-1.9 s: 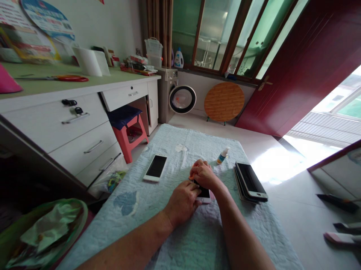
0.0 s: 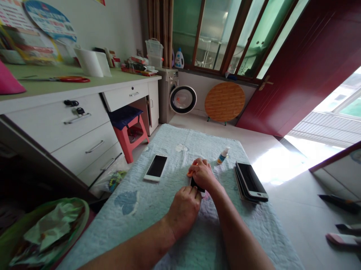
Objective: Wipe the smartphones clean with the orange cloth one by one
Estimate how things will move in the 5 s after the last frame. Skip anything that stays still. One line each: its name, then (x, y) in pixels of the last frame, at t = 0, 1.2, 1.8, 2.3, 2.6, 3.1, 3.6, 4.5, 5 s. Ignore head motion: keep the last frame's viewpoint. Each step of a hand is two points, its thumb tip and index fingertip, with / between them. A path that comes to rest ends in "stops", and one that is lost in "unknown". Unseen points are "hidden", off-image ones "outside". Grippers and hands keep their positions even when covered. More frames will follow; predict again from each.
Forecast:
white and gold smartphone: (198, 185) (199, 180) (199, 178) (199, 182) (199, 182) (200, 172) (199, 180) stops
orange cloth: (191, 171) (202, 166) (200, 183) (201, 174) (199, 182) (200, 196) (203, 213) (200, 197) (195, 194)
left hand: (196, 198)/(200, 197) (199, 193)/(198, 200) (203, 196)/(202, 195) (193, 181)/(201, 176) (189, 182)/(200, 173) (189, 180)/(196, 169) (188, 184)/(199, 172) (194, 186)/(200, 180) (196, 186)/(200, 180)
right hand: (192, 172)/(188, 175) (202, 165)/(203, 169) (201, 181)/(200, 186) (203, 176)/(201, 178) (203, 184)/(200, 188) (192, 183)/(189, 185) (193, 200)/(194, 206) (199, 194)/(198, 195) (197, 195)/(195, 195)

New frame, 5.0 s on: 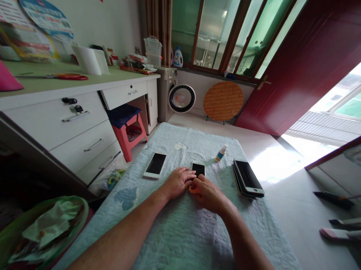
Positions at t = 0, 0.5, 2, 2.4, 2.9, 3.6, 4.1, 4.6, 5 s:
orange cloth: (193, 191) (193, 190) (200, 190) (200, 190) (198, 189) (197, 188) (198, 187) (205, 188) (202, 174)
left hand: (194, 182)/(199, 176) (194, 183)/(199, 176) (195, 194)/(199, 176) (195, 193)/(198, 176) (198, 190)/(198, 175) (189, 184)/(198, 176) (188, 184)/(198, 177) (195, 192)/(198, 176) (196, 191)/(197, 176)
right hand: (196, 191)/(194, 191) (193, 188)/(192, 190) (203, 190)/(202, 191) (202, 191)/(201, 191) (199, 190)/(197, 190) (198, 187)/(197, 188) (198, 187)/(198, 187) (206, 187)/(204, 187) (204, 172)/(200, 172)

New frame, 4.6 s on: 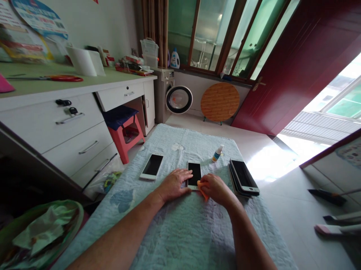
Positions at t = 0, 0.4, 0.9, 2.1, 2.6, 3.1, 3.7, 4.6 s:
orange cloth: (201, 188) (199, 174) (199, 177) (197, 193) (203, 177) (206, 171) (202, 170) (194, 173)
left hand: (192, 192)/(195, 176) (192, 191)/(194, 176) (190, 191)/(194, 177) (196, 192)/(193, 176) (194, 189)/(193, 174) (190, 184)/(194, 179) (191, 188)/(191, 169) (194, 195)/(188, 176)
right hand: (203, 187)/(201, 187) (200, 172)/(197, 172) (200, 173)/(198, 174) (193, 187)/(194, 189) (206, 176)/(203, 175) (210, 172)/(207, 169) (206, 169)/(202, 165) (195, 174)/(191, 175)

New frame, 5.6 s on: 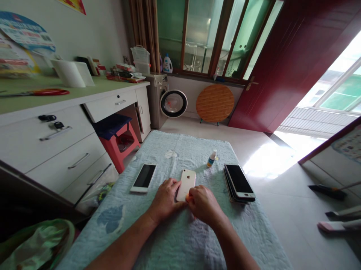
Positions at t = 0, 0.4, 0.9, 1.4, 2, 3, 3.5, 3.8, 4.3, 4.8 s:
white and gold smartphone: (186, 186) (186, 186) (185, 188) (187, 187) (186, 192) (185, 194) (186, 194) (187, 188) (187, 195) (187, 188)
orange cloth: (188, 199) (191, 187) (189, 179) (191, 178) (184, 172) (182, 173) (182, 171) (192, 172) (182, 171) (189, 172)
right hand: (191, 198)/(191, 202) (193, 186)/(191, 192) (190, 183)/(188, 187) (191, 179)/(187, 182) (187, 172)/(184, 175) (183, 176)/(183, 179) (183, 171)/(183, 173) (193, 170)/(194, 172) (182, 171)/(182, 174) (191, 170)/(191, 172)

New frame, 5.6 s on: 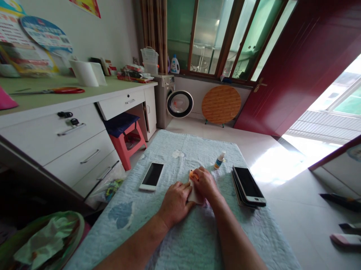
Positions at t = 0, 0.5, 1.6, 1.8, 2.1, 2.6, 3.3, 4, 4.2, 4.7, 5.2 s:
white and gold smartphone: (195, 191) (195, 190) (194, 196) (193, 198) (196, 176) (195, 190) (196, 198) (195, 191) (195, 189) (196, 198) (196, 196)
orange cloth: (193, 175) (193, 172) (188, 173) (188, 178) (190, 177) (193, 176) (186, 180) (193, 173) (198, 174) (188, 172) (187, 180)
left hand: (195, 203)/(195, 192) (194, 202)/(195, 192) (196, 201)/(191, 200) (199, 201)/(193, 195) (197, 201)/(189, 178) (195, 202)/(190, 177) (199, 202)/(198, 198) (195, 202)/(192, 201) (193, 201)/(192, 200) (197, 199)/(194, 200) (200, 201)/(197, 200)
right hand: (194, 175)/(193, 178) (193, 172)/(192, 173) (190, 173)/(187, 175) (190, 178)/(186, 181) (189, 193)/(188, 199) (194, 176)/(192, 181) (189, 179)/(185, 182) (193, 170)/(193, 173) (199, 169)/(198, 172) (187, 173)/(186, 173) (189, 181)/(185, 183)

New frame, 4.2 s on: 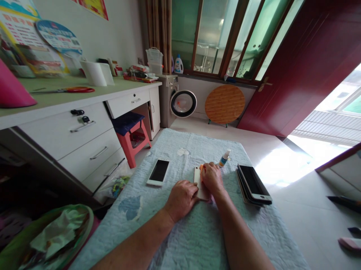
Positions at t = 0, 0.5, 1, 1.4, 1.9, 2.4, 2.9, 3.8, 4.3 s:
white and gold smartphone: (200, 185) (201, 194) (201, 192) (201, 193) (202, 191) (202, 185) (201, 184) (202, 182) (203, 179)
orange cloth: (202, 172) (193, 169) (192, 176) (191, 173) (196, 170) (205, 173) (206, 189) (203, 196) hidden
left hand: (198, 197)/(197, 196) (203, 195)/(200, 196) (206, 197)/(202, 196) (206, 197)/(200, 197) (203, 197)/(199, 197) (204, 198)/(198, 198) (207, 197)/(199, 199) (196, 190)/(201, 188) (192, 189)/(200, 181)
right hand: (203, 167)/(203, 170) (192, 170)/(191, 170) (194, 177)/(190, 179) (192, 173)/(190, 175) (197, 168)/(197, 170) (206, 170)/(207, 171) (208, 183)/(207, 184) (204, 195)/(204, 198) (194, 192)/(193, 191)

